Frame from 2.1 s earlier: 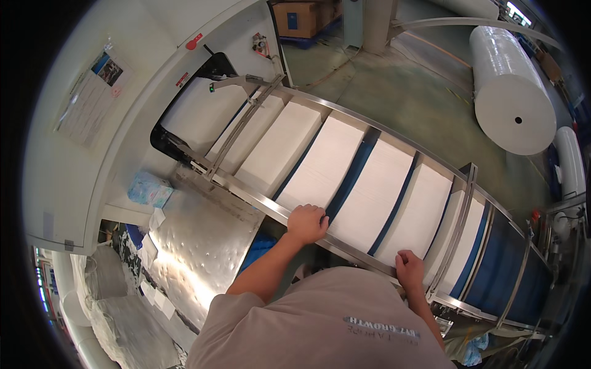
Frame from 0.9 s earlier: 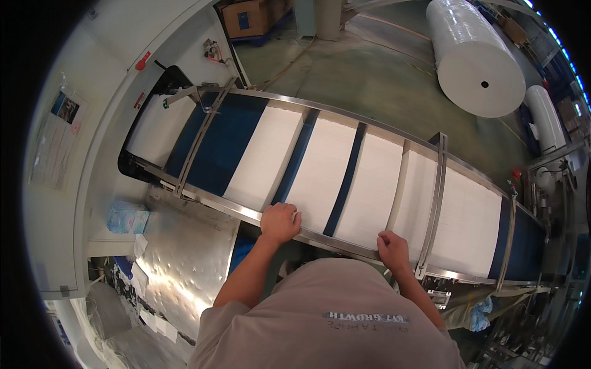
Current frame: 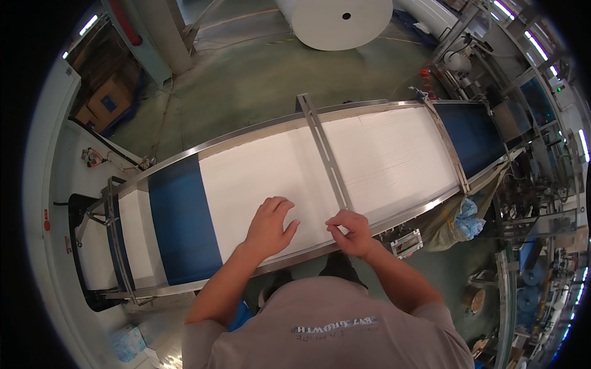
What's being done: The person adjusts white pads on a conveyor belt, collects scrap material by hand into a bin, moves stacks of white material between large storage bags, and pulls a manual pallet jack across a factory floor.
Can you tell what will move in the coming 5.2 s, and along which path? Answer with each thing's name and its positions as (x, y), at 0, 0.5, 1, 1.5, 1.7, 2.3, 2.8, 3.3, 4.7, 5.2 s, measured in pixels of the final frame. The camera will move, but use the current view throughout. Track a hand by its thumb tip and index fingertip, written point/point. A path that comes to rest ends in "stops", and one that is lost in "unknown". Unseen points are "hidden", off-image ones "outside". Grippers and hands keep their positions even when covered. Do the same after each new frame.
torn white tissue sheet: hidden hidden (385, 119) (383, 122) (390, 120) (485, 127) (475, 192) hidden hidden hidden
crumpled white tissue wad: hidden hidden hidden hidden hidden (421, 110) (421, 110) (421, 110) (465, 111) (465, 103)
left hand: (296, 222)/(293, 207) (370, 145)/(360, 127) (390, 143)/(382, 124) (405, 148)/(398, 128) (409, 149)/(402, 128) (415, 163)/(412, 149) (432, 203)/(430, 189) (446, 196)/(447, 182) (449, 130)/(442, 118) (457, 130)/(452, 118)
right hand: (333, 226)/(331, 224) (405, 181)/(404, 178) (389, 116)/(388, 113) (393, 121)/(395, 119) (396, 117)/(397, 110) (492, 134)/(492, 133) (480, 168)/(481, 158) (432, 118)/(429, 109) (452, 116)/(452, 112) (452, 109)/(452, 102)

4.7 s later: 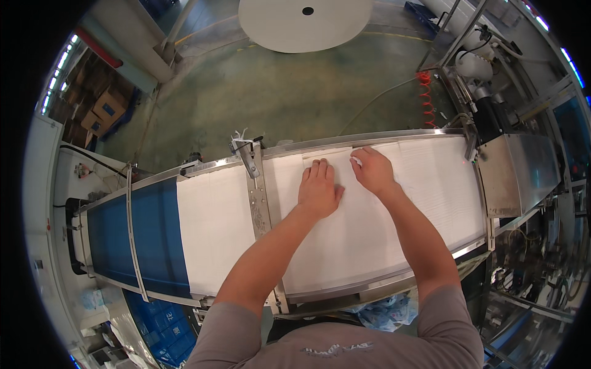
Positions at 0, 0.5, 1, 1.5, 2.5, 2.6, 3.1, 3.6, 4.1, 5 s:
crumpled white tissue wad: (356, 161) (368, 141) (422, 141) (427, 136) (453, 139) (455, 140) (533, 134) (484, 190) (392, 222) outside
left hand: (341, 189)/(330, 167) (364, 187)/(357, 165) (386, 188)/(382, 162) (402, 191)/(402, 161) (434, 189)/(436, 163) (437, 189)/(438, 163) (428, 205)/(432, 179) (410, 232)/(417, 216) (379, 225)/(388, 220) outside/(368, 357)
right hand: (355, 162)/(355, 155) (365, 146)/(363, 134) (378, 145)/(377, 136) (388, 146)/(380, 136) (434, 148)/(439, 152) (436, 148)/(439, 151) (551, 169)/(552, 169) (463, 179)/(462, 162) (377, 243)/(383, 224) outside

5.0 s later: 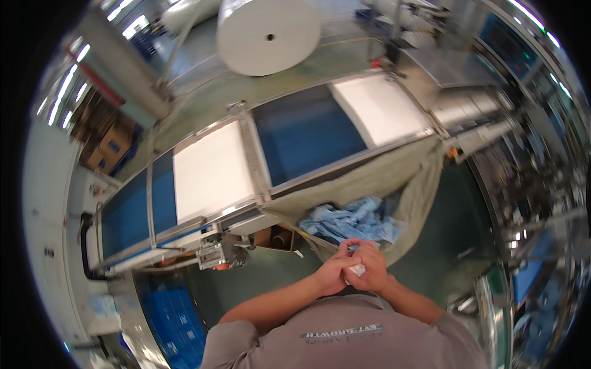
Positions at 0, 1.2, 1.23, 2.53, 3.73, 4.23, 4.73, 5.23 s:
crumpled white tissue wad: (356, 269) (458, 94) (455, 90) (450, 87) stops
small white tissue scrap: hidden hidden hidden hidden (455, 76) (450, 63) (450, 45) (454, 45)
left hand: (356, 259)/(359, 241) (461, 97)/(461, 89) (459, 94)/(458, 86) (452, 93)/(449, 83) (453, 93)/(450, 83) (453, 95)/(449, 85) (452, 95)/(449, 85) (450, 87)/(449, 79)
right hand: (347, 266)/(351, 259) (508, 172)/(509, 172) (509, 166)/(509, 166) (441, 74)/(437, 76) (451, 74)/(451, 73) (452, 58)/(450, 57) (451, 41)/(451, 39) (453, 42)/(447, 39)

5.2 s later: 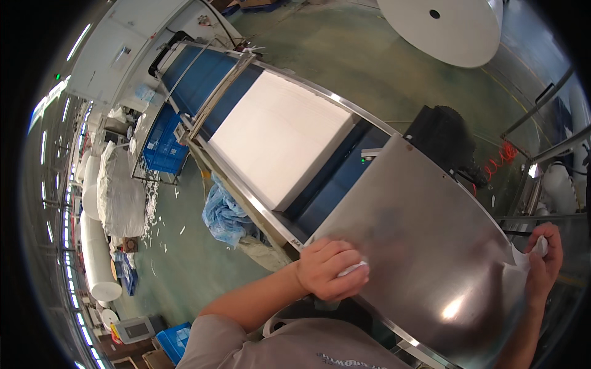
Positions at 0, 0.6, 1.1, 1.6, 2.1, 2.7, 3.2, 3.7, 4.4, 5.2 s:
crumpled white tissue wad: (352, 268) (241, 297) (177, 284) (155, 256) (138, 251) (124, 222) (104, 208) (89, 196) (108, 177) (111, 169)
small white tissue scrap: (526, 260) (251, 300) (177, 284) (157, 260) (138, 251) (124, 222) (104, 208) (89, 196) (108, 177) (111, 169)
left hand: (363, 272)/(366, 267) (240, 283)/(262, 272) (172, 290)/(180, 273) (150, 259)/(156, 253) (138, 250)/(139, 247) (124, 224)/(122, 222) (77, 211)/(76, 210) (90, 198)/(89, 195) (109, 179)/(108, 176) (111, 170)/(111, 168)
right hand: (533, 256)/(536, 237) (227, 300)/(219, 286) (179, 284)/(169, 280) (153, 253)/(150, 253) (140, 254)/(133, 248) (192, 194)/(197, 192) (140, 187)/(141, 186) (137, 177)/(138, 175) (141, 148)/(144, 142) (143, 148)/(145, 147)

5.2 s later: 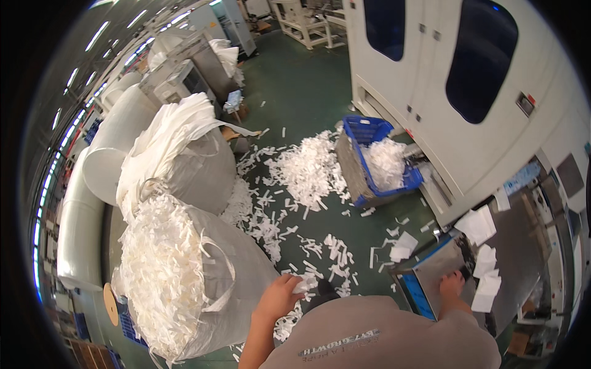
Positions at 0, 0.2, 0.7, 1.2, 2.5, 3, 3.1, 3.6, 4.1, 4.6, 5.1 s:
crumpled white tissue wad: (301, 286) (266, 265) hidden hidden hidden hidden hidden hidden hidden hidden hidden
small white tissue scrap: (301, 286) (266, 265) hidden hidden hidden hidden hidden hidden hidden hidden hidden
left hand: (304, 295)/(302, 281) (265, 276)/(264, 263) (180, 244)/(169, 239) (249, 177)/(247, 178) (251, 121)/(251, 123) (265, 98)/(266, 99) (265, 96)/(266, 97) (278, 65)/(278, 67) (284, 64)/(284, 65) (296, 54)/(296, 56) (309, 41)/(309, 42)
right hand: (442, 280)/(447, 280) (426, 265)/(431, 263) (366, 230)/(369, 228) (314, 157)/(317, 156) (330, 111)/(332, 114) (319, 71)/(320, 72) (323, 76)/(325, 77) (332, 83)/(334, 86) (333, 51)/(334, 53) (336, 51)/(338, 53) (345, 28)/(346, 29)

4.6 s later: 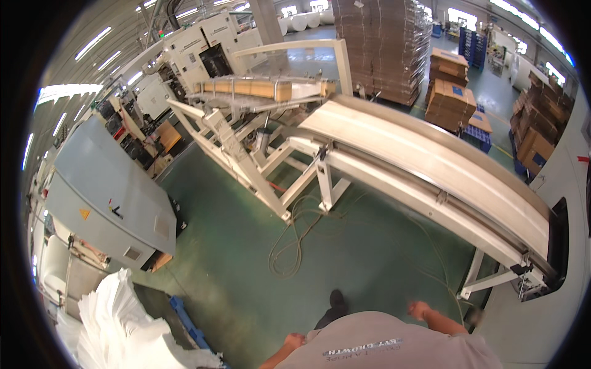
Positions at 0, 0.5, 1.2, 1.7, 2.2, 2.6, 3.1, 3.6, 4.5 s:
left hand: (306, 338)/(305, 338) (301, 271)/(301, 272) (315, 267)/(316, 270) (313, 239)/(314, 241) (308, 256)/(309, 258) (309, 260)/(311, 261) (311, 258)/(312, 261) (320, 225)/(318, 229) (323, 287)/(321, 287)
right hand: (408, 313)/(409, 312) (412, 239)/(412, 237) (383, 179)/(384, 181) (388, 175)/(391, 174) (384, 168)/(389, 164) (390, 142)/(392, 144) (429, 156)/(434, 163) (458, 183)/(472, 180) (386, 156)/(390, 142)

